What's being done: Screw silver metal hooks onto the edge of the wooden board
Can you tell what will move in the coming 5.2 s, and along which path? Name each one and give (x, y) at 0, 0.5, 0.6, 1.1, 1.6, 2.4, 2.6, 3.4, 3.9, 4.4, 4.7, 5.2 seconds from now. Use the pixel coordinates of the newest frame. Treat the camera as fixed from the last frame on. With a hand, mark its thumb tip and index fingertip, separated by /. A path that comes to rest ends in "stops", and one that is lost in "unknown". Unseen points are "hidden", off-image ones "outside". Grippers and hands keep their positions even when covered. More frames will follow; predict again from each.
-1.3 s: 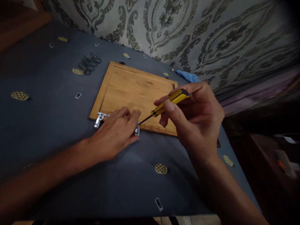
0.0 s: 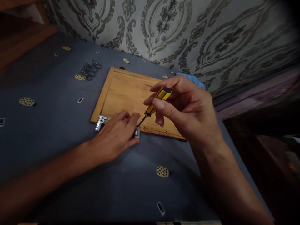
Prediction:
yellow and black screwdriver: (153, 108) (156, 110) (161, 107) (160, 107) (157, 108) (153, 110) (154, 110) (145, 101) (149, 105) (142, 102) (144, 103) (151, 106)
left hand: (136, 137)/(139, 122) (135, 138)/(138, 122) (135, 137)/(139, 122) (136, 137)/(138, 121) (136, 138)/(139, 122) (135, 138)/(139, 123) (136, 138)/(138, 123) (135, 138)/(139, 122) (135, 138)/(139, 119) (135, 138)/(139, 119) (135, 138)/(140, 118) (136, 138)/(140, 115)
right hand: (149, 101)/(154, 94) (151, 104)/(164, 102) (157, 98)/(173, 98) (155, 99)/(168, 101) (154, 101)/(155, 91) (148, 109)/(152, 100) (145, 110)/(156, 99) (138, 93)/(146, 91) (144, 99)/(146, 97) (132, 93)/(141, 95) (138, 96)/(141, 93) (142, 102)/(157, 96)

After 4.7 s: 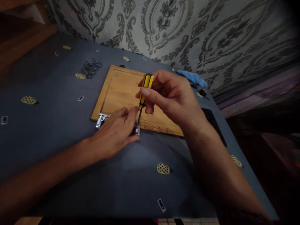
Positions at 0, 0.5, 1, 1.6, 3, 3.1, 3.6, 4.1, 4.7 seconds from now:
yellow and black screwdriver: (143, 99) (150, 102) (147, 100) (150, 102) (151, 104) (150, 104) (148, 101) (149, 104) (149, 99)
right hand: (136, 91)/(140, 89) (141, 96)/(156, 92) (139, 96)/(151, 91) (146, 100)/(143, 87) (147, 102)/(152, 94) (148, 103)/(149, 92) (138, 98)/(156, 94) (145, 101)/(153, 97) (143, 89)/(156, 90)

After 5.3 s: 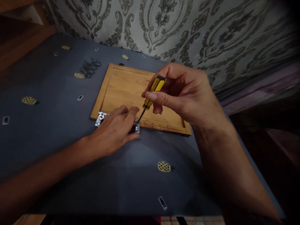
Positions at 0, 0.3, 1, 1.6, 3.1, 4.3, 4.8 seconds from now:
right hand: (142, 99)/(152, 90) (143, 98)/(149, 92) (141, 95)/(155, 93) (140, 99)/(153, 94) (147, 100)/(146, 91) unknown

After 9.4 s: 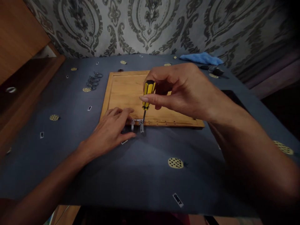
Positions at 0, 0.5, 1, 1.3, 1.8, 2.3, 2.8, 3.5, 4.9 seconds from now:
left hand: (133, 132)/(135, 113) (134, 132)/(135, 114) (137, 135)/(132, 111) (141, 136)/(140, 114) (144, 134)/(141, 113) (143, 132)/(141, 114) (135, 135)/(138, 110) (135, 133)/(136, 110) (142, 133)/(141, 114)

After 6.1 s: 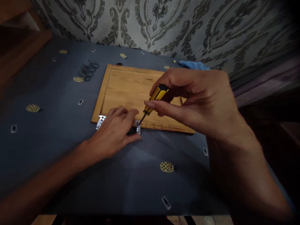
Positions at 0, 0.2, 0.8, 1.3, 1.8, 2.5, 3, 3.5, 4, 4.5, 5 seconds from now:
yellow and black screwdriver: (152, 104) (152, 105) (148, 107) (144, 110) (145, 109) (144, 106) (145, 110) (143, 104) (145, 110) (144, 108) (157, 97)
right hand: (142, 107)/(152, 103) (141, 106)/(153, 102) (134, 114)/(146, 106) (139, 115)/(139, 106) (140, 113)/(140, 102) (136, 106)/(142, 100) (136, 115)/(143, 106) (130, 102)/(147, 99) (136, 115)/(140, 106) (131, 111)/(146, 109) (143, 92)/(162, 98)

